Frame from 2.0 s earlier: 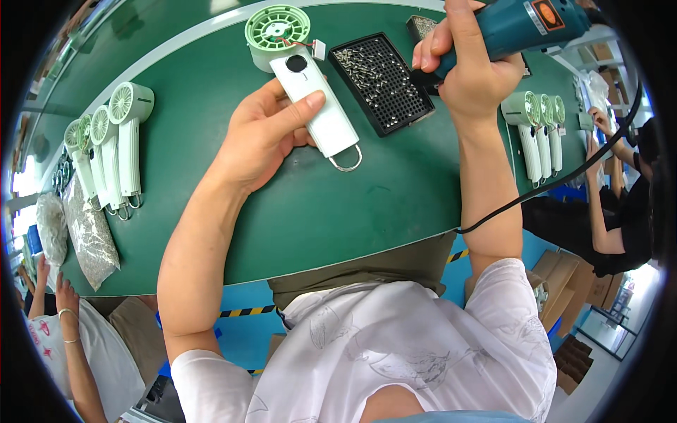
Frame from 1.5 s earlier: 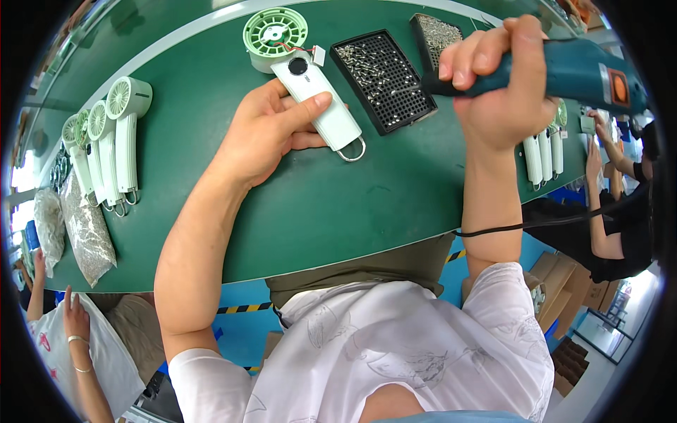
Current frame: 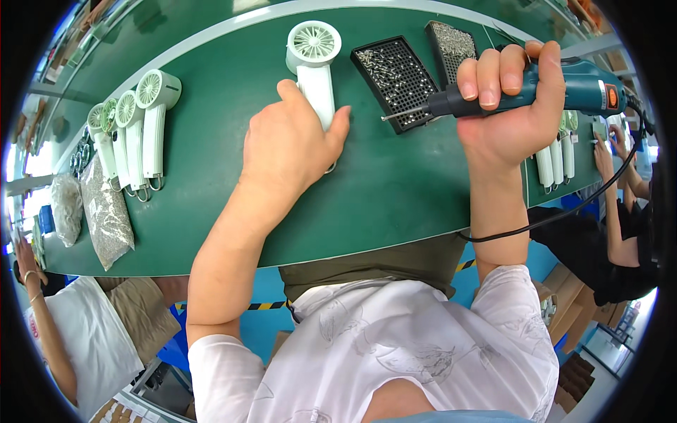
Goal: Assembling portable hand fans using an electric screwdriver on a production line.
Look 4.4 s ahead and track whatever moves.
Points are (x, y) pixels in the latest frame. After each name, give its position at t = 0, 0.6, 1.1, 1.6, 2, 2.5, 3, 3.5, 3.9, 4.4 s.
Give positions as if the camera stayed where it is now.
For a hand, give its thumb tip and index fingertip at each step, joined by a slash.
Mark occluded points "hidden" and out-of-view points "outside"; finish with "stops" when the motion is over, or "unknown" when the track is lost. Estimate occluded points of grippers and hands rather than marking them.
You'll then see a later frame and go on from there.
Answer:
teal electric screwdriver: (532, 90) (521, 96) (524, 93) (525, 100) (514, 92) (505, 142) (477, 137) (471, 133) (479, 127) (524, 44)
mint green hand fan: (315, 85) (313, 83) (313, 83) (313, 83) (318, 88) (325, 82) (324, 85) (326, 84) (326, 74) (290, 105)
left hand: (338, 113)/(291, 110) (361, 151)/(368, 118) (369, 142)/(369, 132) (366, 139)/(368, 124) (341, 114)/(308, 114) (355, 105)/(333, 101) (357, 104)/(339, 104) (358, 106)/(336, 105) (360, 102)/(337, 102) (296, 147)/(268, 140)
right hand: (557, 59)/(531, 48) (558, 61)/(526, 48) (555, 63)/(525, 51) (545, 64)/(510, 46) (521, 44)/(468, 25) (535, 115)/(469, 80) (475, 116)/(415, 81) (433, 107)/(406, 93) (405, 112)/(406, 106) (456, 32)/(447, 17)

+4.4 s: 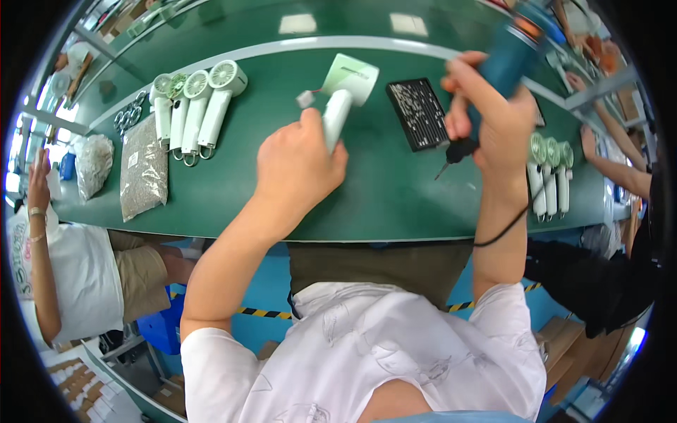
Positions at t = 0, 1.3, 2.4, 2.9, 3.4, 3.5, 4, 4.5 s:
teal electric screwdriver: (499, 76) (407, 114) (524, 82) (503, 86) (495, 84) (496, 83) (540, 86) (479, 86)
mint green hand fan: (338, 111) (375, 174) (402, 168) (403, 166) (403, 167) (402, 167) (400, 171) (397, 170)
left hand: (335, 147)/(315, 135) (347, 154)/(365, 100) (378, 167)/(392, 121) (378, 168)/(390, 121) (378, 167)/(390, 120) (378, 166)/(391, 121) (384, 163)/(397, 120) (387, 161)/(399, 118)
right hand: (454, 69)/(451, 61) (393, 119)/(403, 131) (527, 46)/(518, 57) (523, 44)/(514, 65) (510, 40)/(504, 54) (511, 39)/(506, 51) (550, 49)/(532, 46) (485, 37)/(449, 38)

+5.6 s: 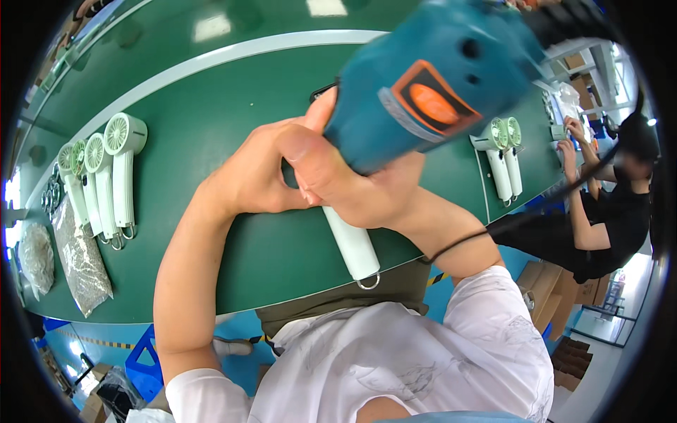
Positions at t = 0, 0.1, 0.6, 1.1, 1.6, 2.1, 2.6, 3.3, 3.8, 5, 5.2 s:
teal electric screwdriver: (413, 95) (415, 98) (536, 81) (490, 71) (488, 72) (517, 67) (491, 97) (461, 89) (411, 57) (494, 73) (493, 74)
left hand: (320, 192)/(333, 142) (325, 191)/(339, 126) (326, 204)/(332, 147) (321, 204)/(324, 147) (320, 203)/(324, 145) (322, 202)/(327, 146) (329, 197)/(334, 142) (332, 202)/(334, 138) (330, 198)/(333, 141) (321, 201)/(324, 143) (316, 204)/(321, 144)
right hand: (284, 141)/(301, 135) (279, 152)/(297, 150) (511, 53)/(483, 44) (485, 31)/(474, 42) (480, 31)/(469, 47) (505, 35)/(493, 43) (517, 49)/(484, 37) (433, 44)/(402, 48) (309, 72)/(320, 68) (485, 35)/(475, 46) (486, 36)/(475, 45)

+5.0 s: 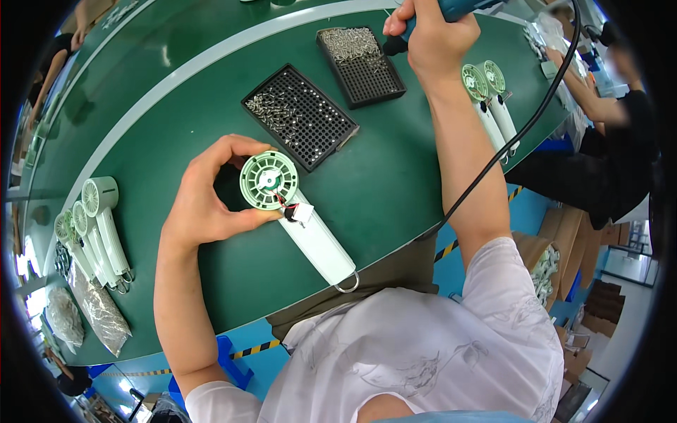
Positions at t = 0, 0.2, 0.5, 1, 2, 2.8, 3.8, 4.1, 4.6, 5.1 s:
teal electric screwdriver: (442, 13) (442, 14) (441, 13) (444, 13) (455, 7) (456, 6) (486, 62) (459, 92) (453, 102) (454, 104)
left hand: (276, 212)/(264, 152) (273, 216)/(262, 153) (274, 213)/(263, 153) (276, 213)/(263, 153) (280, 213)/(267, 151) (279, 211)/(265, 151) (271, 170)/(259, 129) (282, 165)/(269, 142) (281, 163)/(275, 152) (286, 175)/(280, 145)
right hand: outside outside outside outside outside outside (516, 16)/outside (512, 34)/(431, 17) (506, 44)/(413, 21) (482, 44)/(384, 28)

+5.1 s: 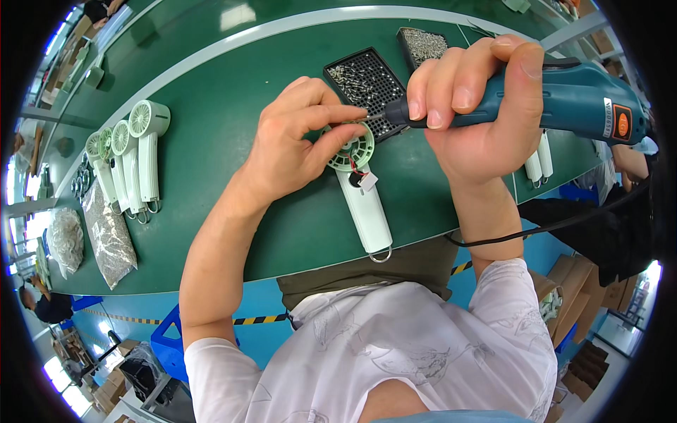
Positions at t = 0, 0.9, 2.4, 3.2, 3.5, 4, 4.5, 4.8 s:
teal electric screwdriver: (524, 99) (495, 83) (410, 63) (602, 332) (592, 329) (600, 275) (599, 279) (590, 308)
mint green hand fan: (359, 189) (362, 187) (352, 181) (517, 177) (476, 10) outside outside hidden
pair of mint green hand fans: (538, 161) (538, 161) (538, 161) (538, 161) (538, 161) (538, 161) (538, 161) (526, 128)
left hand: (357, 138)/(362, 110) (343, 171)/(359, 113) (329, 172)/(342, 122) (480, 147)/(485, 95) (447, 0)/outside outside (515, 154)/(556, 158) (509, 159)/(544, 160)
right hand: (544, 67)/(494, 38) (447, 40)/(421, 48) (334, 103)/(340, 89) (602, 361)/(622, 340) (592, 352)/(606, 328) (605, 290)/(603, 270) (601, 294)/(603, 272) (591, 319)/(596, 298)

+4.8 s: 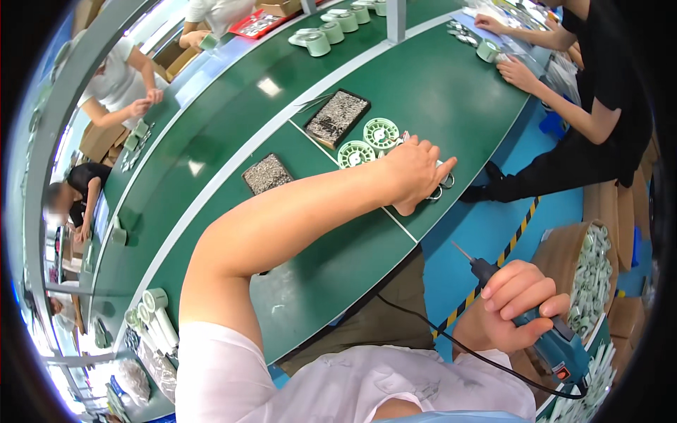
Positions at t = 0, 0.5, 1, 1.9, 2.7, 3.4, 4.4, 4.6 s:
teal electric screwdriver: (534, 323) (538, 328) (519, 294) (404, 303) (204, 221) (236, 207) (220, 212) (217, 213)
pair of mint green hand fans: (394, 157) (385, 156) (221, 99) (156, 160) hidden hidden hidden hidden
mint green hand fan: (162, 317) (162, 317) (162, 317) (162, 317) (180, 304) (188, 279) (198, 277) (198, 273)
left hand: (401, 196)/(446, 159) (415, 195)/(436, 164) (252, 111)/(264, 78) (186, 223)/(181, 228) (178, 301)/(189, 296) (187, 268)/(204, 265) (208, 279)/(220, 271) (215, 278)/(225, 269)
right hand: (545, 334)/(544, 303) (553, 323)/(547, 303) (533, 297)/(522, 272) (453, 318)/(406, 289) (188, 214)/(183, 215) (207, 199)/(210, 195) (196, 216)/(204, 218) (196, 214)/(202, 212)

